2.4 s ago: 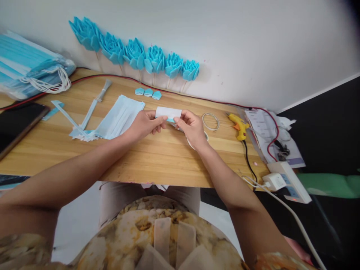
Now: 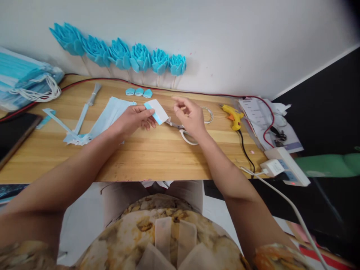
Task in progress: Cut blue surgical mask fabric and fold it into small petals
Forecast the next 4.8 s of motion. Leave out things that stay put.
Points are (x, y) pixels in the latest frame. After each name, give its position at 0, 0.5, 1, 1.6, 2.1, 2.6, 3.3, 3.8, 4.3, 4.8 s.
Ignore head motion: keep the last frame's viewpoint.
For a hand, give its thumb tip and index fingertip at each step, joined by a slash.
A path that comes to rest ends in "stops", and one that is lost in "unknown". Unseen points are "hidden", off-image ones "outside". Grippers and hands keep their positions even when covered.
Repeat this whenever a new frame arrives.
left hand: (159, 110)/(153, 120) (160, 111)/(156, 120) (158, 109)/(158, 116) (156, 107)/(159, 112) (156, 108)/(158, 113) (160, 113)/(161, 114) (162, 117)/(161, 114) (162, 119)/(163, 110) (160, 111)/(160, 111) (162, 113)/(156, 121)
right hand: (174, 106)/(170, 98) (163, 121)/(157, 121) (162, 120)/(156, 123) (160, 122)/(157, 117) (165, 121)/(154, 119) (161, 118)/(162, 119) (164, 116)/(166, 118) (163, 116)/(165, 107) (162, 118)/(162, 113) (160, 117)/(169, 122)

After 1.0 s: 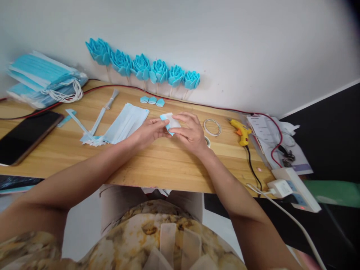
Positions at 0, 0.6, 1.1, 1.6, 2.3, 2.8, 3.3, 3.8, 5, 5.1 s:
small blue and white mask fabric piece: (170, 123) (169, 119) (169, 122) (169, 119) (169, 120) (171, 121) (174, 116) (174, 121) (169, 129) (169, 129)
left hand: (173, 120)/(171, 126) (171, 118)/(172, 122) (170, 118)/(171, 122) (173, 123)/(173, 124) (175, 127)/(173, 124) (174, 129)/(174, 119) (174, 121)/(172, 120) stops
right hand: (174, 130)/(168, 132) (172, 131)/(169, 126) (175, 130)/(166, 127) (173, 128)/(173, 128) (175, 125)/(177, 128) (175, 125)/(177, 117) (174, 127)/(173, 122) (173, 127)/(180, 132) (176, 128)/(171, 130) (176, 129)/(171, 130)

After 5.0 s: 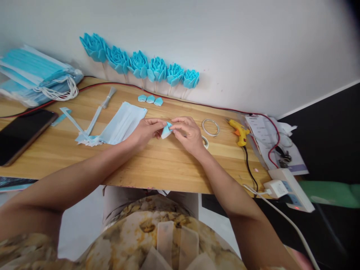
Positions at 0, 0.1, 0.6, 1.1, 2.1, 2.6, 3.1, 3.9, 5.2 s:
small blue and white mask fabric piece: (167, 130) (167, 130) (168, 130) (168, 131) (176, 130) (173, 124) (167, 118) (168, 122) (171, 126)
left hand: (171, 124)/(165, 130) (172, 124)/(165, 131) (170, 123)/(167, 127) (170, 125)/(166, 130) (175, 134)/(167, 139) (172, 129)/(165, 134) (168, 121)/(162, 128) (171, 128)/(164, 133) (169, 130)/(165, 135)
right hand: (174, 129)/(169, 130) (174, 129)/(169, 130) (175, 128)/(169, 122) (167, 130)/(170, 135) (173, 123)/(177, 131) (172, 125)/(175, 128) (181, 119)/(179, 123) (172, 129)/(169, 130) (171, 132)/(168, 120)

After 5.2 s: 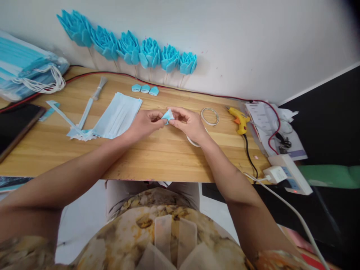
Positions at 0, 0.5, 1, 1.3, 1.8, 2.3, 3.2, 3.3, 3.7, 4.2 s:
small blue and white mask fabric piece: (168, 116) (166, 113) (169, 122) (169, 123) (169, 121) (167, 118) (168, 119) (168, 119) (167, 117) (165, 115)
left hand: (167, 120)/(162, 126) (169, 117)/(162, 122) (170, 126)/(164, 128) (171, 126)/(163, 128) (172, 123)/(165, 125) (171, 119)/(163, 122) (170, 120)/(164, 124) (170, 120)/(163, 125) (171, 117)/(164, 121) (170, 116)/(163, 120)
right hand: (168, 122)/(165, 110) (171, 117)/(166, 108) (167, 122)/(166, 115) (168, 119)/(167, 120) (172, 117)/(164, 119) (173, 111)/(167, 109) (171, 118)/(175, 120) (171, 118)/(175, 121) (174, 112)/(174, 116) (169, 118)/(172, 121)

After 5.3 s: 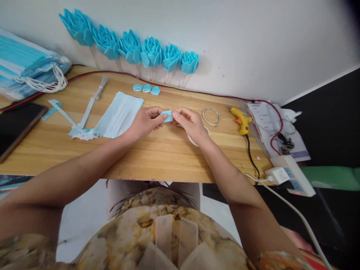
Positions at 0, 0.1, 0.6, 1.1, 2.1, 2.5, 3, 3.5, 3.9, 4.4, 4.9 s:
small blue and white mask fabric piece: (167, 116) (167, 116) (167, 115) (166, 115) (168, 116) (167, 118) (166, 115) (162, 111) (164, 113) (166, 118) (168, 121)
tiny piece of white tape: hidden hidden hidden hidden hidden hidden hidden hidden (182, 115) (173, 115) (171, 118)
left hand: (172, 116)/(164, 121) (171, 117)/(164, 121) (170, 115)/(164, 119) (170, 116)/(164, 120) (167, 116)/(166, 119) (171, 118)/(166, 120) (166, 115)/(163, 118) (162, 110)/(160, 114) (165, 112)/(161, 117) (169, 118)/(164, 122) (170, 119)/(165, 124)
right hand: (172, 113)/(172, 119) (170, 116)/(172, 120) (174, 112)/(171, 116) (170, 117)/(172, 119) (172, 115)/(174, 117) (171, 117)/(173, 120) (180, 108)/(176, 112) (181, 124)/(178, 126) (181, 118)/(181, 121) (177, 115)/(170, 115) (174, 117)/(167, 118)

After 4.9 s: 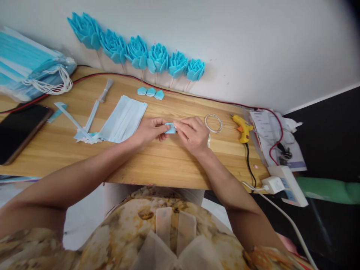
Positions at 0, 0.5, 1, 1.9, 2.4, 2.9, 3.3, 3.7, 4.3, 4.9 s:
right hand: (177, 125)/(170, 125) (175, 126)/(169, 126) (175, 125)/(170, 126) (176, 126)/(171, 127) (172, 131)/(167, 125) (172, 127)/(169, 115) (171, 129)/(168, 117) (170, 131)/(167, 118) (175, 124)/(173, 123) (174, 123)/(175, 131)

